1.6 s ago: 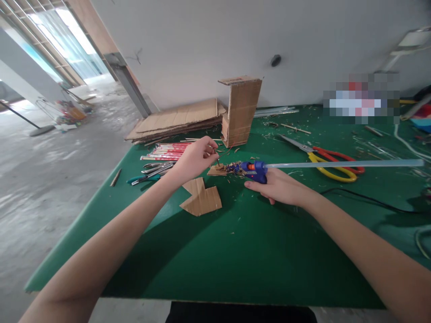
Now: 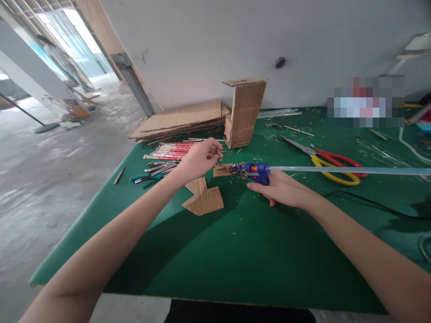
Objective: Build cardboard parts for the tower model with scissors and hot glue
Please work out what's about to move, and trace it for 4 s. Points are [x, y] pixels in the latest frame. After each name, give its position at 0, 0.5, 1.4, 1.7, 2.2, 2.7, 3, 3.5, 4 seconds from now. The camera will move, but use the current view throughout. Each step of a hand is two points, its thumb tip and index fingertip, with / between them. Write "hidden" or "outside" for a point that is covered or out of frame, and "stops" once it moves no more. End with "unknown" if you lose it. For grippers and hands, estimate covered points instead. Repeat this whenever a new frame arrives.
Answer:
left hand: [214, 158]/[222, 152] [221, 153]/[224, 152] stops

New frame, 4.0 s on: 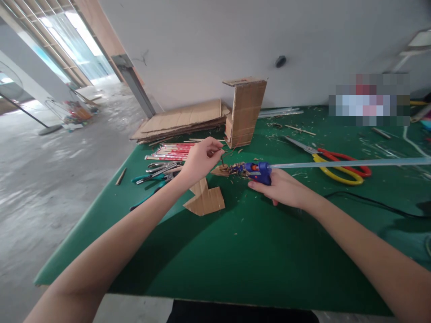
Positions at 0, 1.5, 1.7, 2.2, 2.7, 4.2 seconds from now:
blue hot glue gun: [258, 170] [275, 156] [283, 154] stops
small cardboard piece on a wooden stick: [223, 170] [232, 172] [238, 173] [251, 170] [249, 176] [247, 183]
left hand: [222, 152]/[223, 149] [227, 149]/[225, 147] [227, 151]/[225, 150] [233, 163]/[231, 167] [236, 172]/[231, 184] [236, 178]/[232, 188]
right hand: [248, 183]/[254, 189] [268, 167]/[266, 145] [251, 178]/[257, 164] [256, 174]/[250, 176] [253, 178]/[247, 179] [251, 183]/[249, 186]

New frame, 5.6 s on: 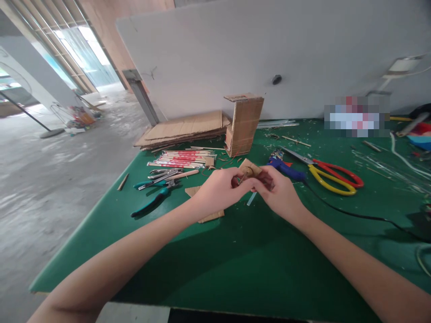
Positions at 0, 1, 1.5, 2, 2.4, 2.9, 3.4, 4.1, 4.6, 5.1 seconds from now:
blue hot glue gun: [279, 165] [279, 165] [279, 165] [279, 165] [279, 165] [279, 165] [276, 164] [252, 161] stops
small cardboard piece on a wooden stick: [249, 170] [243, 180] [243, 181] [241, 179] [240, 177] [245, 175] [238, 168] [227, 160] [232, 163] [230, 160]
scissors with red and yellow handles: [317, 166] [317, 166] [317, 166] [317, 166] [317, 166] [317, 166] [317, 166] [317, 166] [316, 166] [322, 155]
left hand: [253, 179]/[242, 190] [240, 181]/[241, 178] [243, 179]/[242, 180] [242, 174]/[241, 180] [241, 171]/[242, 177] [241, 180]/[248, 175] [235, 174]/[243, 167] [227, 157]/[229, 159] [236, 162]/[236, 160] [233, 159]/[230, 157]
right hand: [251, 181]/[251, 176] [249, 186]/[246, 182] [249, 187]/[246, 184] [255, 180]/[251, 177] [257, 175]/[253, 172] [254, 180]/[249, 177] [279, 171]/[279, 162] [271, 167]/[273, 156] [320, 168]/[323, 172] [318, 167]/[329, 172]

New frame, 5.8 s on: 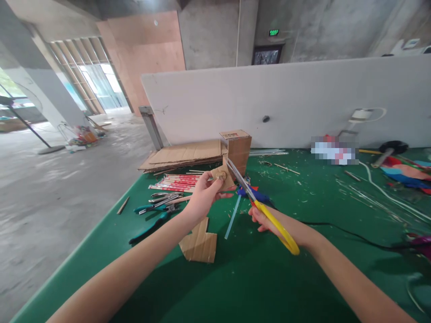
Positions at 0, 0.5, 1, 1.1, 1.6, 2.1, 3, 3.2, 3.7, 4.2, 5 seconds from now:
scissors with red and yellow handles: [255, 199] [249, 196] [246, 198] [247, 199] [247, 200] [248, 202] stops
right hand: [251, 210]/[249, 218] [240, 204]/[245, 211] [238, 207]/[238, 205] [238, 209]/[239, 205] [240, 208]/[242, 209] [241, 210]/[244, 212] [240, 212]/[244, 214] stops

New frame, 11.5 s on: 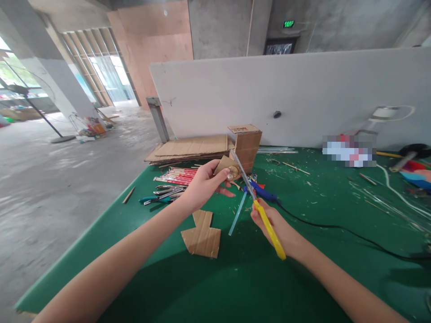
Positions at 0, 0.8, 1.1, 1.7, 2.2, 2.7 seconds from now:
right hand: [248, 208]/[254, 219] [248, 208]/[251, 214] stops

